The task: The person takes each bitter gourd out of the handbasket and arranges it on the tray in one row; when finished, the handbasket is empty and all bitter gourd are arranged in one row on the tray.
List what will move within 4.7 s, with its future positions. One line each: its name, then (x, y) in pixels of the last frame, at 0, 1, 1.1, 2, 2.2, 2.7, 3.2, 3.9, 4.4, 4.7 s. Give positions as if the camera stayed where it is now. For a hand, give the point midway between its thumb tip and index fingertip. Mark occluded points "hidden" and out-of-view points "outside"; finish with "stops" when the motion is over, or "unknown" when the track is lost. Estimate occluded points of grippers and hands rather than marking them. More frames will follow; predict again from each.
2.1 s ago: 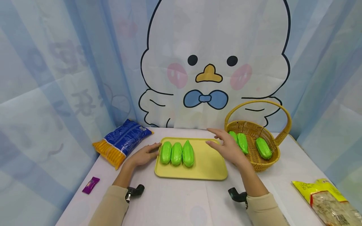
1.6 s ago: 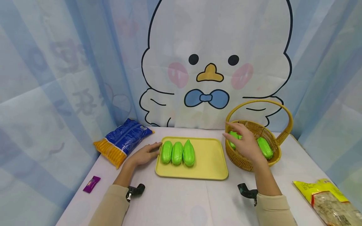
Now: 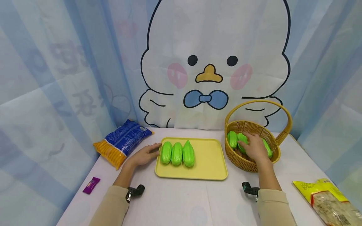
green bitter gourd: (243, 143) (242, 143) (242, 143) (242, 144) (242, 144) (243, 144) (247, 139) (246, 135) (240, 132) (232, 133)
right hand: (241, 136) (240, 138) (239, 139) (239, 141) (239, 141) (239, 142) (242, 137) (241, 130) (235, 127) (229, 129)

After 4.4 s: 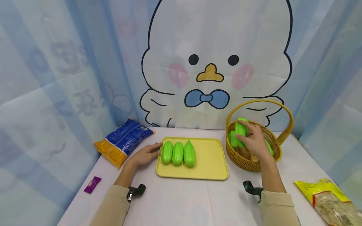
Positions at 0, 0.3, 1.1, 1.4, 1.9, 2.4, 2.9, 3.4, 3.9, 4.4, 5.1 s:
green bitter gourd: (241, 132) (233, 133) (213, 140) (210, 143) (206, 146) (203, 153) (201, 155) stops
right hand: (237, 127) (230, 128) (211, 136) (206, 139) (203, 143) (200, 149) (198, 151) (198, 150) (198, 150) (199, 149) (214, 135)

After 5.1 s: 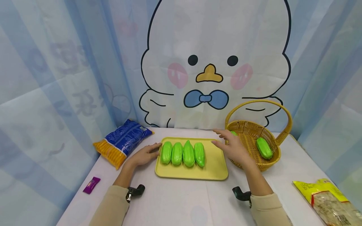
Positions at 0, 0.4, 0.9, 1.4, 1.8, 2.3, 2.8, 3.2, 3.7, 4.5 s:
green bitter gourd: (264, 148) (264, 148) (264, 148) (264, 148) (264, 148) (259, 146) (255, 150) (255, 151) (253, 149) (249, 138)
right hand: (213, 135) (225, 131) (240, 129) (248, 132) (250, 137) (251, 140) (252, 143) (251, 144) (249, 145) (245, 133)

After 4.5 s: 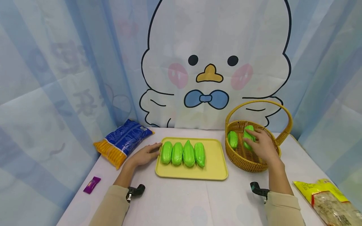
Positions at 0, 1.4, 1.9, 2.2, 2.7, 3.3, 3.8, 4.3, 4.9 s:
green bitter gourd: (249, 137) (228, 136) (222, 140) (219, 141) (213, 148) (211, 152) stops
right hand: (245, 133) (225, 135) (220, 138) (216, 140) (209, 146) (208, 149) stops

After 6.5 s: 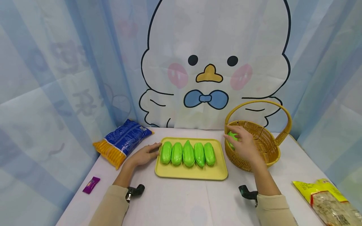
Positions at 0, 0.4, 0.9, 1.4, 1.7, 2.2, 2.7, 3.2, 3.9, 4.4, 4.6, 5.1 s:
right hand: (225, 131) (235, 130) (236, 131) (233, 133) (232, 134) (231, 137) (230, 138) (231, 139) (232, 138) (235, 136) stops

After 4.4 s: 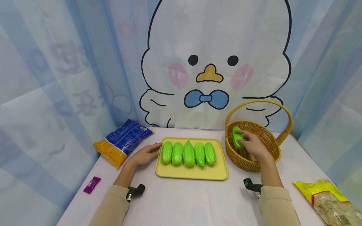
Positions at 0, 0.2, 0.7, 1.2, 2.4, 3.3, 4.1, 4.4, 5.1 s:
green bitter gourd: (238, 137) (239, 138) (239, 137) (232, 139) (219, 147) (219, 149) (219, 150) (219, 151) (219, 153)
right hand: (236, 136) (236, 137) (236, 137) (230, 140) (216, 147) (215, 149) (217, 148) (217, 149) (218, 151)

